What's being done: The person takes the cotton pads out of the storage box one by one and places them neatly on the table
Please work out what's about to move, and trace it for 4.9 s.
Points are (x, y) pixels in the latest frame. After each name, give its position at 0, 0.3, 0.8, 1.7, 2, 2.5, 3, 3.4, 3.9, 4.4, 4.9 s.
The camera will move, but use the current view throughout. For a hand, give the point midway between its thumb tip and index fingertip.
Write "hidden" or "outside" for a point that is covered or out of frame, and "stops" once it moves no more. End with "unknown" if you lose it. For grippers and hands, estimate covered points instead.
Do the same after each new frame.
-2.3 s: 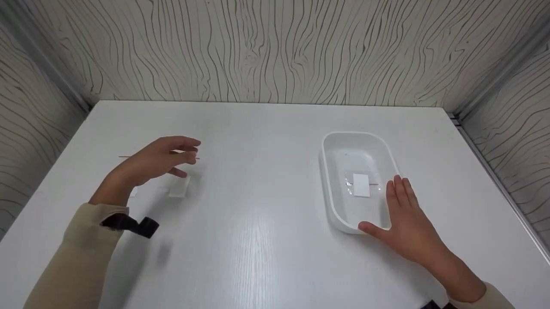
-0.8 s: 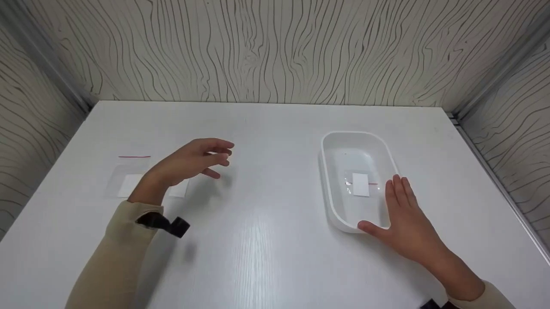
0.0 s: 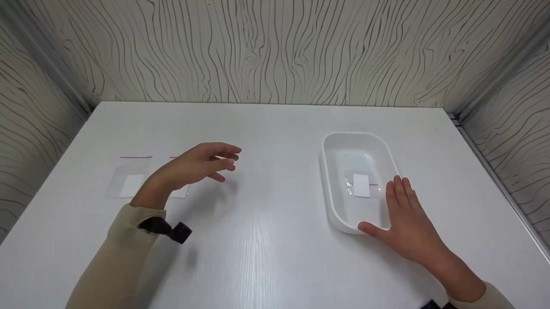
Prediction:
left hand: (244, 166) (250, 166) (262, 165) (285, 166) (294, 166) (307, 166) (318, 167) (326, 168) (340, 167) (353, 162) (370, 159)

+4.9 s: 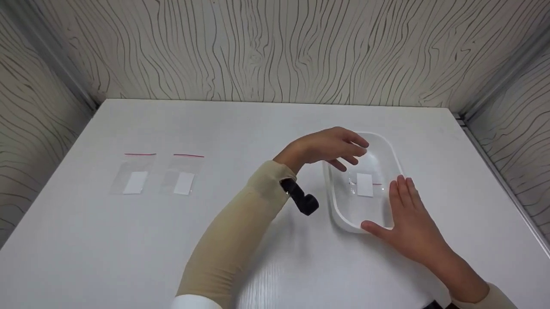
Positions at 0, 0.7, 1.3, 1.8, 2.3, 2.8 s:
left hand: (373, 158) (371, 165) (379, 176) (380, 179) (379, 175) (376, 175)

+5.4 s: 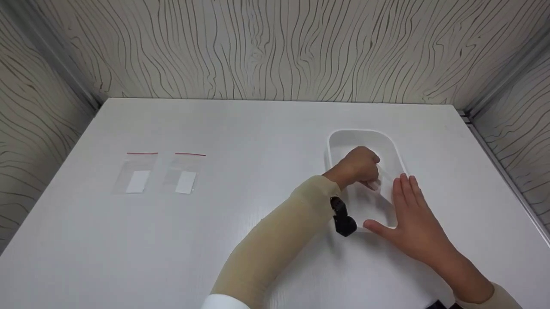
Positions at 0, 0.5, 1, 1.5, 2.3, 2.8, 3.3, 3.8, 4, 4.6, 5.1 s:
clear zip bag with white cotton pad: hidden (383, 178) (378, 170) (376, 168) (373, 171) (372, 170) (368, 168) (362, 164) (361, 164) (347, 159) (341, 157)

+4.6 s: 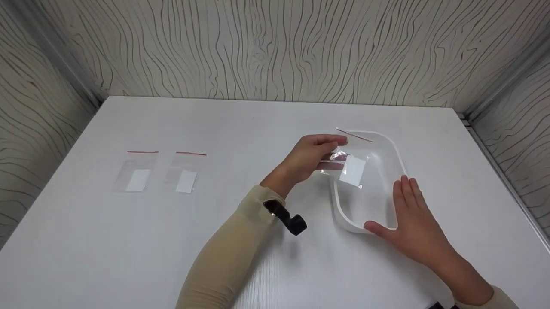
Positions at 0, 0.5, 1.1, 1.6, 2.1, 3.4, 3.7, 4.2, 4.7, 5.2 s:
clear zip bag with white cotton pad: (348, 160) (342, 158) (332, 160) (324, 162) (313, 161) (283, 163) (275, 166) (265, 167) (255, 166) (244, 168)
left hand: (349, 151) (342, 149) (333, 151) (326, 153) (314, 153) (283, 153) (276, 156) (266, 158) (256, 158) (245, 159)

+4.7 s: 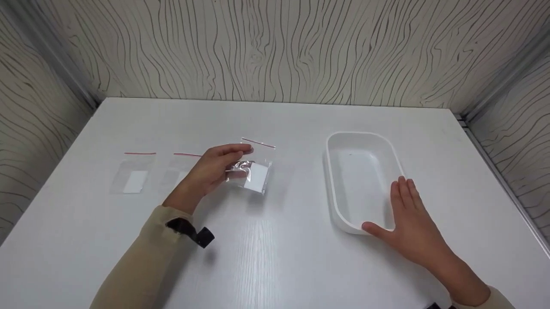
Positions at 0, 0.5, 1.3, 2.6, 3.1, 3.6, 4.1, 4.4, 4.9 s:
clear zip bag with white cotton pad: (253, 167) (241, 169) (227, 177) (223, 181) stops
left hand: (253, 159) (243, 160) (228, 167) (227, 172) (227, 172) (225, 171) (225, 171) (226, 170) (235, 166)

